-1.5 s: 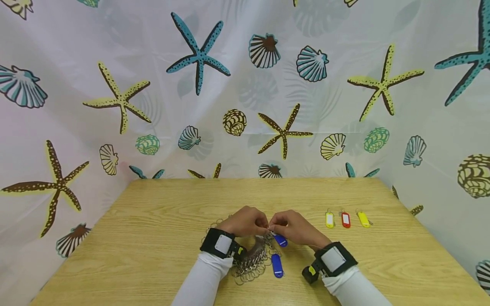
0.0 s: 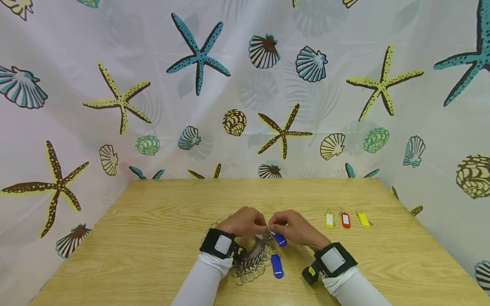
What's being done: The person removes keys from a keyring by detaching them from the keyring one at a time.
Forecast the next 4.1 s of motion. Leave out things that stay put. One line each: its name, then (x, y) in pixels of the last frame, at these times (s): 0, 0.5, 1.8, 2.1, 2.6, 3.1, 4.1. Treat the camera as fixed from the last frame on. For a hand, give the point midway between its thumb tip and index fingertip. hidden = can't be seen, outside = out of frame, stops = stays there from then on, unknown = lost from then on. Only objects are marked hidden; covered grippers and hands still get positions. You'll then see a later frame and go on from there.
key with blue tag: (280, 240) (278, 241) (288, 233) (307, 227) (317, 227) (318, 225) (316, 221)
right hand: (269, 224) (269, 225) (283, 216) (301, 211) (314, 211) (317, 211) (273, 225)

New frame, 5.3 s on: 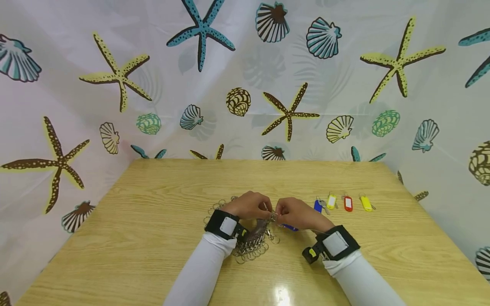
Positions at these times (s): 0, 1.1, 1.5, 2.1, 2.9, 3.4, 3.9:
key with blue tag: (289, 226) (282, 213) (285, 206) (288, 204) (286, 204) (286, 204) (283, 211)
right hand: (277, 215) (277, 203) stops

